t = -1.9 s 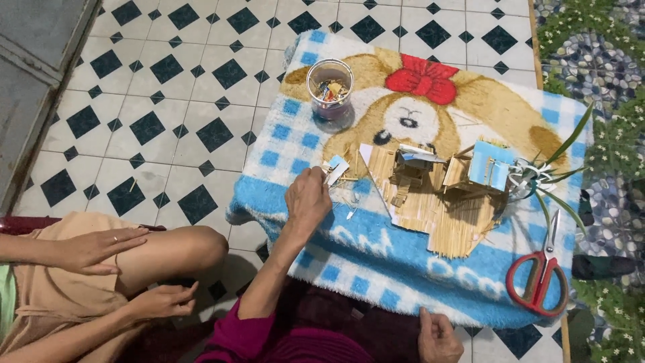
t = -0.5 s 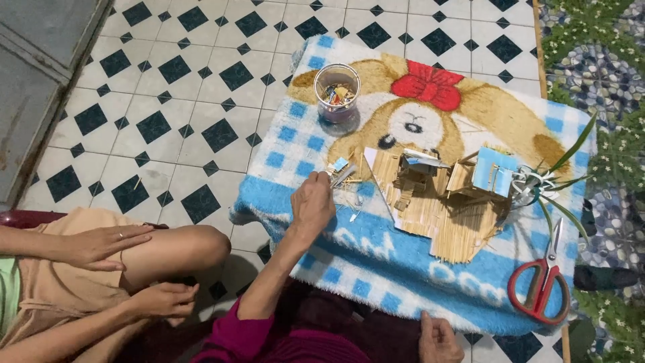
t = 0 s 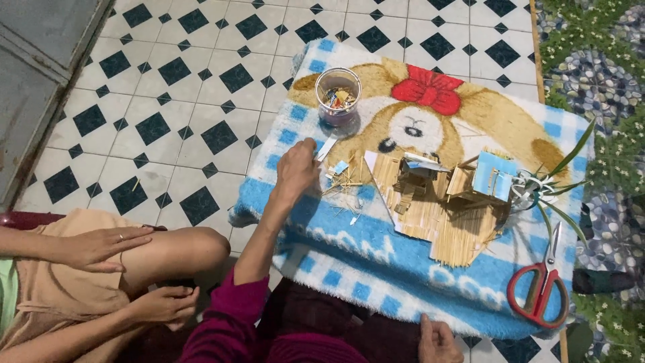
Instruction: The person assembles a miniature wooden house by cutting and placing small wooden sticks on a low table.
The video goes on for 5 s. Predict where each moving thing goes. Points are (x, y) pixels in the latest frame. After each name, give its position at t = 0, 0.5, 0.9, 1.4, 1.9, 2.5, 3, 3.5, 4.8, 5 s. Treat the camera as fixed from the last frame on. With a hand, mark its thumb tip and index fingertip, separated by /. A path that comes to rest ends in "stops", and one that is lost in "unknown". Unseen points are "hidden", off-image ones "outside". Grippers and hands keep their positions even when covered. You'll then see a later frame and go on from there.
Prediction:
small blue and white card piece: (341, 167) (343, 165) hidden hidden hidden hidden (324, 179) stops
thin wooden stick: hidden hidden hidden hidden hidden hidden (308, 178) (309, 172) (381, 265) (381, 265)
left hand: (312, 163)/(312, 152) (336, 173)/(334, 171) (338, 165)/(332, 163) (323, 156)/(320, 143) (321, 172)/(320, 171) (319, 164)/(317, 161) (305, 183)/(306, 178) (307, 176)/(308, 168) (380, 272)/(386, 247) (380, 271)/(384, 258)
right hand: (427, 319)/(426, 335) (427, 318)/(427, 336) (427, 318)/(426, 335) (426, 318)/(426, 333) (426, 317)/(427, 333) (427, 316)/(427, 331) (430, 316)/(430, 331) (419, 321)/(422, 333) (382, 285)/(383, 287) (381, 285)/(382, 287)

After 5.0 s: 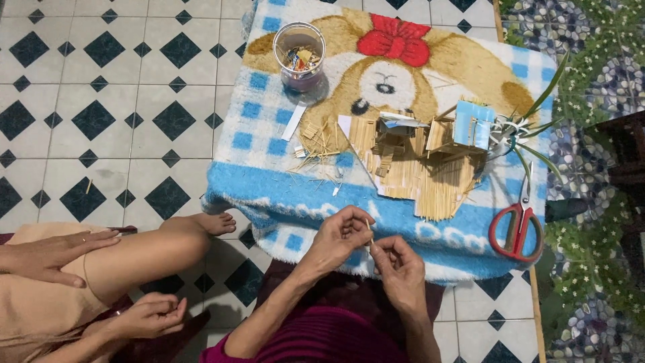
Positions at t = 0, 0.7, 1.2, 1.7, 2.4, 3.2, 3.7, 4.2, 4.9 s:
thin wooden stick: (370, 232) (367, 234) (375, 235) (389, 215) (409, 209) (382, 196) (380, 191) (379, 188) (378, 186)
left hand: (370, 237)/(373, 225) (368, 230)/(372, 220) (357, 205)/(355, 187) (340, 184)/(335, 173) (339, 182)/(335, 169) stops
right hand: (372, 251)/(373, 253) (372, 252)/(371, 251) (379, 250)/(378, 247) (389, 232)/(388, 233) (407, 224)/(406, 225) (385, 209)/(384, 212) (383, 204)/(383, 209) (382, 201)/(381, 207) (380, 199)/(380, 205)

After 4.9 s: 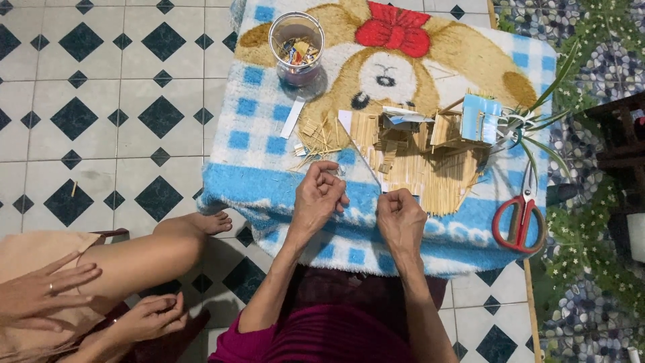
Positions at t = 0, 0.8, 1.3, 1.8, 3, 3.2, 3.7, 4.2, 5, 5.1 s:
thin wooden stick: (381, 186) (380, 183) (385, 192) (385, 188) (362, 200) (372, 206) (400, 200) (397, 197) (390, 192) (389, 192)
left hand: (343, 183)/(337, 168) (342, 184)/(339, 168) (343, 183)/(337, 168) (342, 183)/(337, 168) (363, 196)/(358, 184) (374, 203)/(367, 194) (372, 201)/(368, 187) (372, 191)/(371, 179) (366, 183)/(362, 171) (366, 183)/(362, 171)
right hand: (384, 199)/(383, 206) (379, 192)/(381, 201) (377, 191)/(388, 194) (375, 185)/(389, 189) (366, 218)/(374, 208) (378, 219)/(381, 214) (410, 206)/(406, 207) (412, 194)/(410, 195) (402, 180)/(399, 191) (404, 179)/(400, 188)

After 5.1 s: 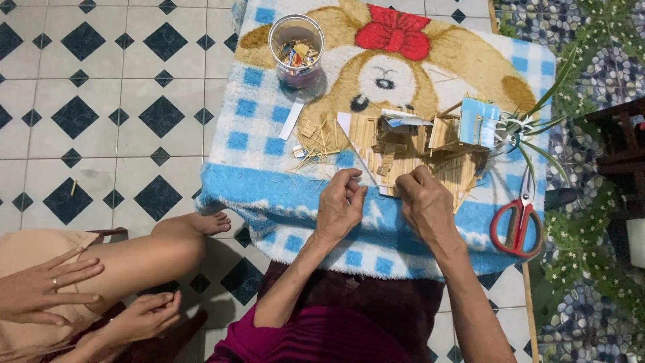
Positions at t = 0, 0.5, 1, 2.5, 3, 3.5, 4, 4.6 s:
thin wooden stick: (389, 196) (393, 196) (404, 203) (389, 199) stops
left hand: (366, 186)/(362, 174) (370, 190)/(364, 176) (379, 190)/(372, 176) (378, 183)/(374, 169) stops
right hand: (404, 182)/(400, 191) (410, 187)/(405, 192) (421, 209)/(418, 210) (402, 198)/(403, 202) stops

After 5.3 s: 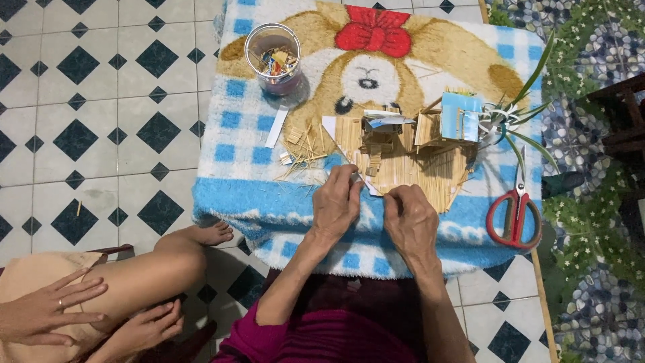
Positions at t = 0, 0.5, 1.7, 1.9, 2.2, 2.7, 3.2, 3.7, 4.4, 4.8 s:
left hand: (361, 181)/(359, 169) (361, 181)/(359, 170) (354, 173)/(366, 168) (363, 195)/(373, 192) (358, 191)/(362, 192) (337, 182)/(337, 167) stops
right hand: (390, 196)/(391, 199) (385, 194)/(387, 197) (394, 203)/(394, 206) (387, 200)/(387, 204) (372, 193)/(372, 195) (372, 161)/(371, 166) (369, 163)/(369, 166) (366, 163)/(368, 166) (366, 160)/(366, 165) (372, 161)/(371, 164)

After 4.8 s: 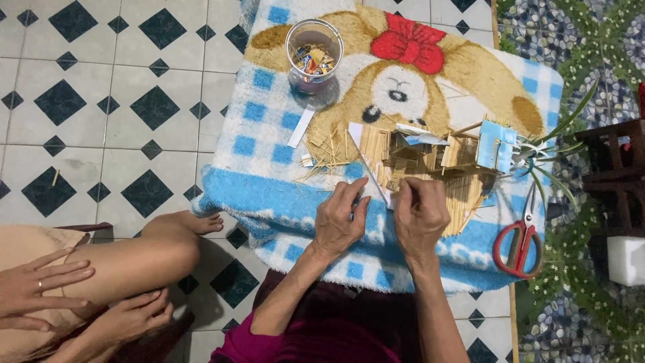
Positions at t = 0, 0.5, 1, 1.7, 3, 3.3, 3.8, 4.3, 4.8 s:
left hand: (369, 194)/(369, 178) (368, 211)/(390, 200) (375, 213)/(393, 201) (388, 203)/(390, 191) (394, 200)/(393, 184) (395, 199)/(395, 184) stops
right hand: (408, 178)/(406, 181) (411, 243)/(413, 242) (419, 259)/(423, 257) (424, 212)/(424, 218) (425, 200)/(425, 205) stops

